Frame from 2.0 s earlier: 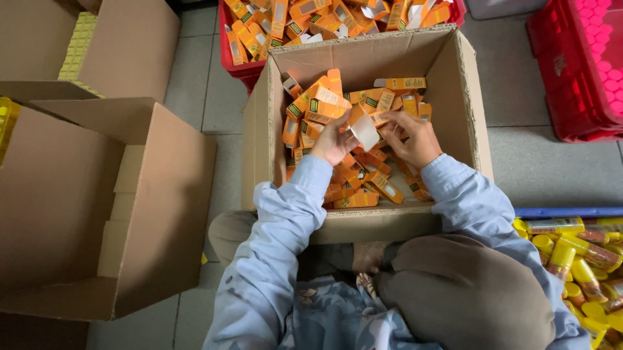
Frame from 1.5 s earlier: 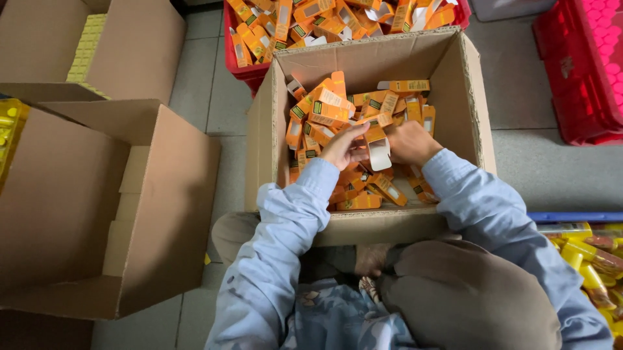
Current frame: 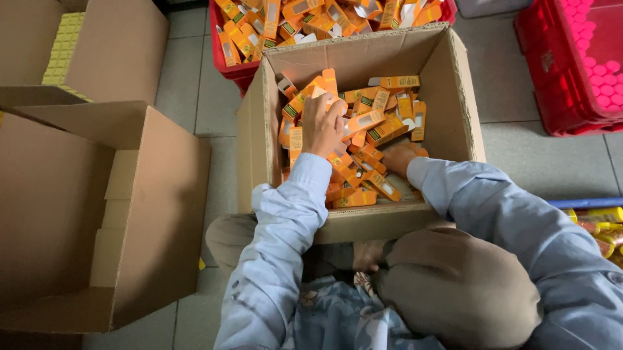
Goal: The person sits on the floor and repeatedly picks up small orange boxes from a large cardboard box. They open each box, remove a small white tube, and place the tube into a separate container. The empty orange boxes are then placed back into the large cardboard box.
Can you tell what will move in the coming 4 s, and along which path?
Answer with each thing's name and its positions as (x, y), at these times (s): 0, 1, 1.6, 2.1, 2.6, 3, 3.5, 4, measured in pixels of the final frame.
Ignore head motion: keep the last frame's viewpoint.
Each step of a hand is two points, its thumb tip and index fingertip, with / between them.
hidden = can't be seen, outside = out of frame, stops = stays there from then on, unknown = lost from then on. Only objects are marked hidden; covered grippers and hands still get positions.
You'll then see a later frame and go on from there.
small orange carton: hidden (370, 111) (371, 124) (374, 109) (373, 120) (376, 126) (380, 126) (383, 129)
left hand: (338, 112)/(343, 104) (381, 128)/(372, 128) (373, 141)/(367, 137) (393, 128)/(365, 107) (382, 116)/(354, 87) (383, 119)/(368, 94) (385, 125)/(371, 96) (389, 135)/(378, 110)
right hand: (395, 156)/(396, 163) (387, 112)/(390, 103) (375, 138)/(359, 119) (367, 141)/(374, 115) (383, 119)/(387, 89) (385, 120)/(385, 91) (388, 116)/(385, 96) (390, 119)/(394, 104)

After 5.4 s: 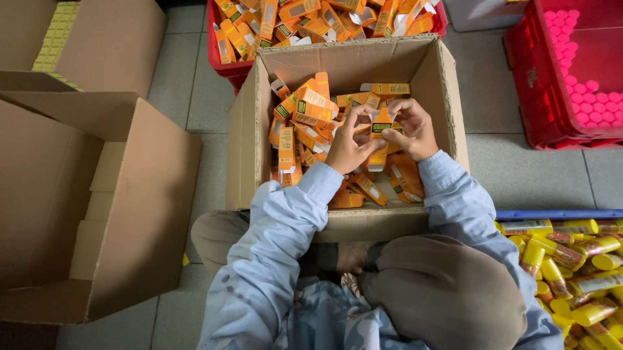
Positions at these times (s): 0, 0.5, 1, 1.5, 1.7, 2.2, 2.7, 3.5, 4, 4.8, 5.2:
small orange carton: (380, 134) (381, 132) (378, 123) (377, 125) (376, 125) (378, 128) (380, 129) (348, 115) hidden hidden hidden
left hand: (388, 139)/(372, 108) (385, 142)/(381, 114) (379, 134)/(381, 123) (375, 127)/(378, 118) (370, 124)/(378, 117) (364, 122)/(378, 114) (367, 123)/(383, 119) (338, 100)/(328, 99) (284, 96)/(253, 87) (292, 99)/(277, 90) (334, 108)/(333, 97)
right hand: (380, 132)/(391, 114) (382, 135)/(388, 124) (387, 129)/(385, 120) (385, 126)/(385, 116) (381, 130)/(383, 116) (383, 127)/(383, 121) (381, 129)/(388, 124) (395, 110)/(399, 108) (379, 154)/(381, 155) (378, 163)/(380, 168) (413, 119)/(414, 118)

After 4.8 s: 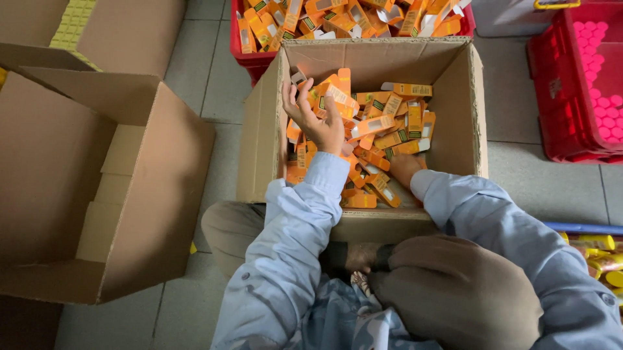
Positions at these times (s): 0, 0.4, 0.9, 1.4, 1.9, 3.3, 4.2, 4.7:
small orange carton: hidden (427, 120) (392, 120) (401, 115) (396, 120) (398, 110) (408, 127) (409, 131)
left hand: (327, 90)/(314, 79) (369, 103)/(369, 91) (393, 104)/(412, 127) (409, 130)/(389, 137) (388, 124)/(379, 130) (403, 118)/(388, 92) (413, 124)/(409, 92) (410, 133)/(411, 113)
right hand: (397, 163)/(398, 168) (441, 120)/(442, 119) (412, 115)/(411, 107) (403, 114)/(404, 114) (402, 130)/(402, 103) (392, 128)/(412, 98) (411, 127)/(417, 103) (411, 129)/(417, 120)

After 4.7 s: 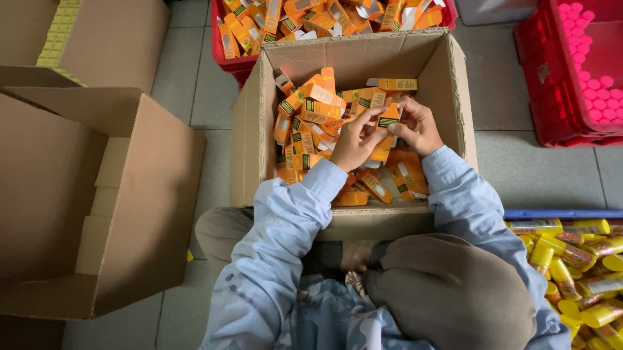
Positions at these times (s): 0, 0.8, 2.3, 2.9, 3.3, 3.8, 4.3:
small orange carton: (386, 128) (385, 118) (381, 118) (380, 115) (356, 115) (364, 127) (366, 133)
left hand: (386, 130)/(386, 111) (381, 128)/(389, 119) (365, 119)/(383, 115) (369, 118)/(385, 113) (336, 102)/(344, 103) (352, 106)/(355, 115) (357, 112)/(354, 114)
right hand: (387, 126)/(393, 117) (395, 118)/(399, 107) (384, 122)/(386, 118) (386, 114)/(386, 103) (394, 117)/(388, 113) (383, 127)/(375, 120) (389, 121)/(392, 128)

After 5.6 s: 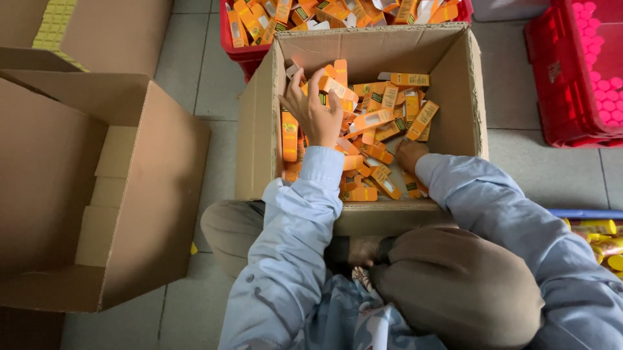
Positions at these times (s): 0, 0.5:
left hand: (331, 91)/(323, 70) (373, 101)/(365, 92)
right hand: (403, 150)/(404, 148) (427, 124)/(432, 118)

